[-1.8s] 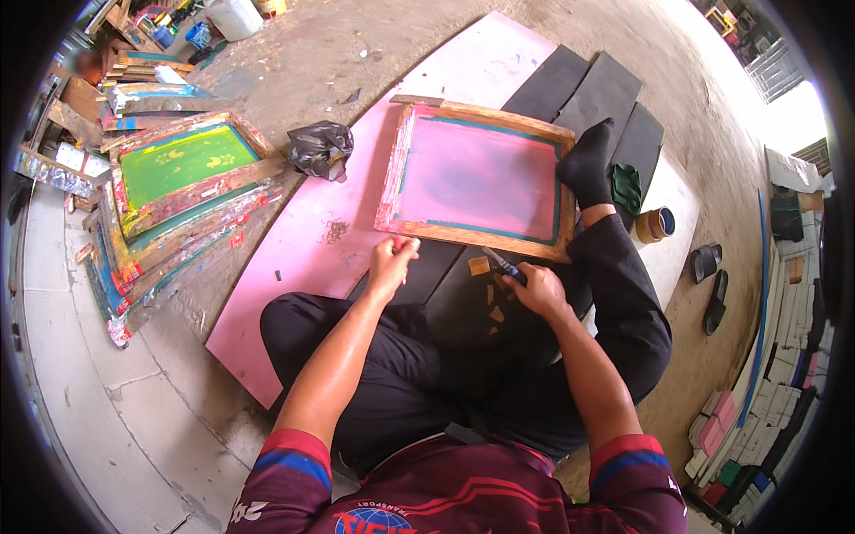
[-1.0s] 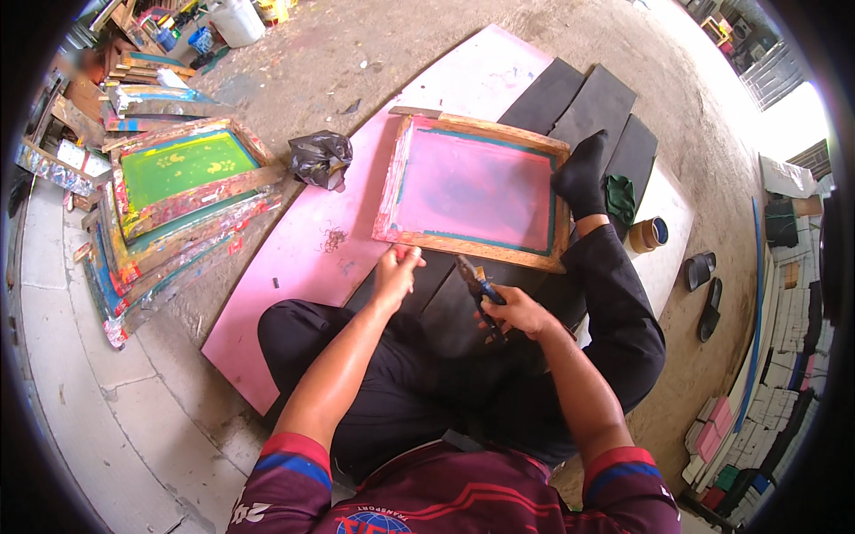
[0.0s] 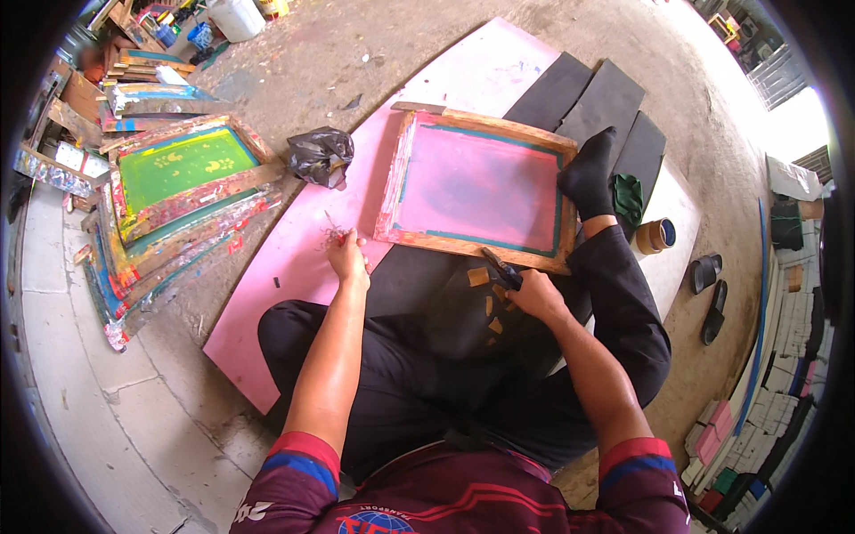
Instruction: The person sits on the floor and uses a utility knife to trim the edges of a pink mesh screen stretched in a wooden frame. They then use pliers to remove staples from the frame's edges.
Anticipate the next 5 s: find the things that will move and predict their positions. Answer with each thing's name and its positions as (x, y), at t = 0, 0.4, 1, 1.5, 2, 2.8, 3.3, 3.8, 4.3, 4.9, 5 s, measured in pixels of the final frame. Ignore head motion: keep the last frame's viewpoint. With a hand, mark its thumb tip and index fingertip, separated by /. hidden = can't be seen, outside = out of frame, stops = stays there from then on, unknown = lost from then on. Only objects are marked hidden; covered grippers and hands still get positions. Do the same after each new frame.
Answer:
pliers with dark blue handles: (505, 272) (502, 276) (470, 296) (504, 278) (504, 265) (495, 270) (494, 269) (494, 269) (487, 265) (494, 268) (494, 268)
small red-handled screwdriver: (339, 236) (351, 239) (420, 261) (326, 238) (337, 239) (356, 242) (362, 242) (365, 243) (372, 240) stops
left hand: (352, 228)/(353, 235) (368, 231)/(368, 240) (436, 263)/(435, 269) (340, 226)/(341, 237) (348, 228)/(349, 237) (368, 234)/(371, 243) (375, 233)/(377, 244) (378, 237)/(380, 246) (386, 236)/(387, 244) stops
right hand: (509, 291)/(518, 286) (501, 296)/(513, 292) (470, 312)/(478, 314) (503, 283)/(507, 293) (504, 275)/(522, 273) (498, 282)/(513, 277) (499, 285)/(514, 281) (501, 283)/(514, 278) (499, 282)/(507, 283) (500, 279)/(512, 277) (501, 281)/(511, 277)

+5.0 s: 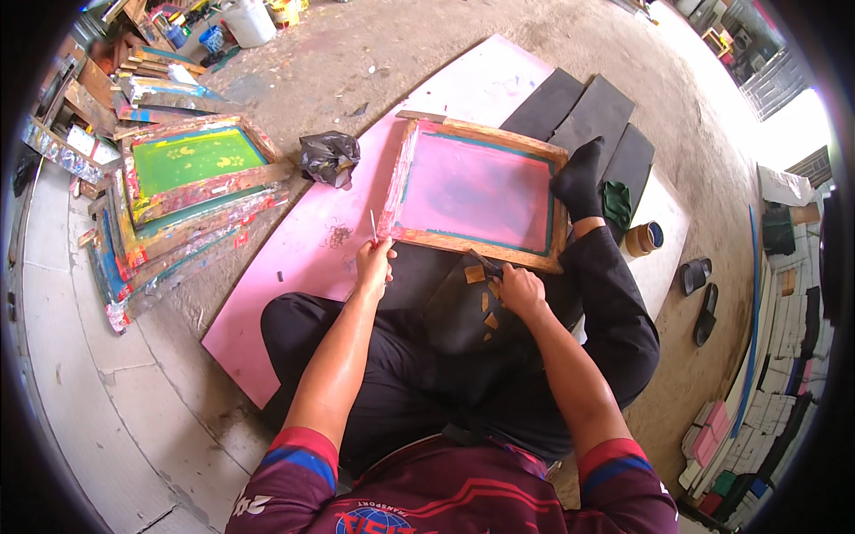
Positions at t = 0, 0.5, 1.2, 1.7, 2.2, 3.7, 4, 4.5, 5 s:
pliers with dark blue handles: (490, 268) (488, 267) (488, 268) (486, 263) (492, 268) (357, 266) (373, 270) (439, 283) (486, 270)
small red-handled screwdriver: (375, 239) (381, 237) (383, 242) (391, 240) (391, 244) (325, 230) (335, 232) (374, 238) (393, 255)
left hand: (388, 236)/(389, 245) (395, 236)/(395, 244) (398, 240)/(398, 248) (405, 237)/(404, 246) (405, 240)/(405, 248) (341, 230)/(337, 235) (356, 233)/(352, 240) (394, 236)/(384, 248) (408, 257)/(399, 269)
right hand: (496, 280)/(506, 277) (492, 281)/(503, 281) (493, 279)/(505, 277) (495, 277)/(503, 276) (489, 275)/(506, 276) (361, 278)/(357, 276) (370, 281)/(370, 277) (438, 296)/(435, 294) (488, 283)/(490, 285)

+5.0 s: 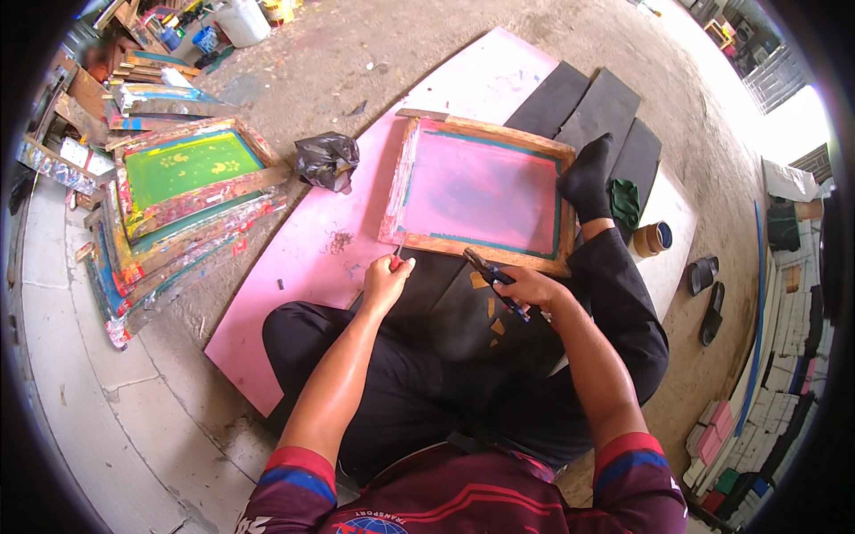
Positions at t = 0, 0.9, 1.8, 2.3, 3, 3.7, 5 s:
pliers with dark blue handles: (492, 275) (488, 273) (454, 296) (499, 272) (492, 272) (485, 276) (481, 276)
small red-handled screwdriver: (395, 260) (404, 266) (404, 263) (330, 249) (343, 247) (352, 251) (366, 249)
left hand: (411, 262)/(403, 274) (419, 268)/(409, 280) (421, 262)/(417, 269) (342, 238)/(343, 250) (357, 237)/(359, 247) (366, 241)/(367, 253) (379, 241)/(379, 250)
right hand: (494, 289)/(495, 290) (490, 274)/(511, 287) (456, 314)/(459, 314) (502, 274)/(500, 281) (491, 268)/(503, 295) (478, 291)/(495, 293) (484, 279)/(479, 290)

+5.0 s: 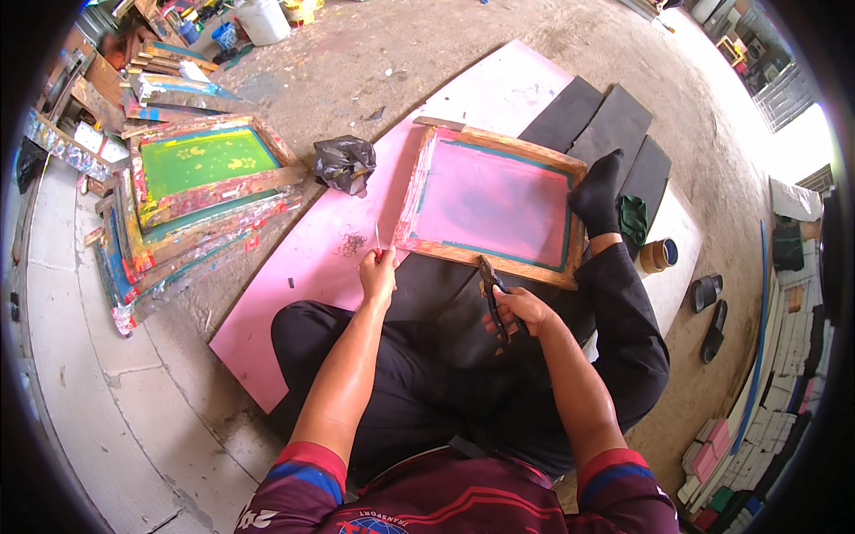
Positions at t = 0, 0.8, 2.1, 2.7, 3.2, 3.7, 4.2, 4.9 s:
pliers with dark blue handles: (490, 286) (486, 288) (494, 281) (482, 283) (455, 297) (477, 289) (466, 284) (464, 280)
small red-handled screwdriver: (378, 252) (384, 256) (349, 255) (358, 252) (409, 264) (364, 252) stops
left hand: (392, 245)/(391, 255) (398, 251)/(397, 263) (361, 245)/(364, 257) (372, 243)/(374, 252) (427, 269)/(428, 273) (380, 244)/(381, 251) (371, 242)/(371, 248) (372, 244)/(372, 250)
right hand: (494, 288)/(487, 299) (480, 299)/(494, 305) (492, 287)/(495, 296) (484, 293)/(494, 289) (454, 312)/(465, 307) (468, 299)/(471, 304) (455, 292)/(468, 283) (458, 284)/(468, 284)

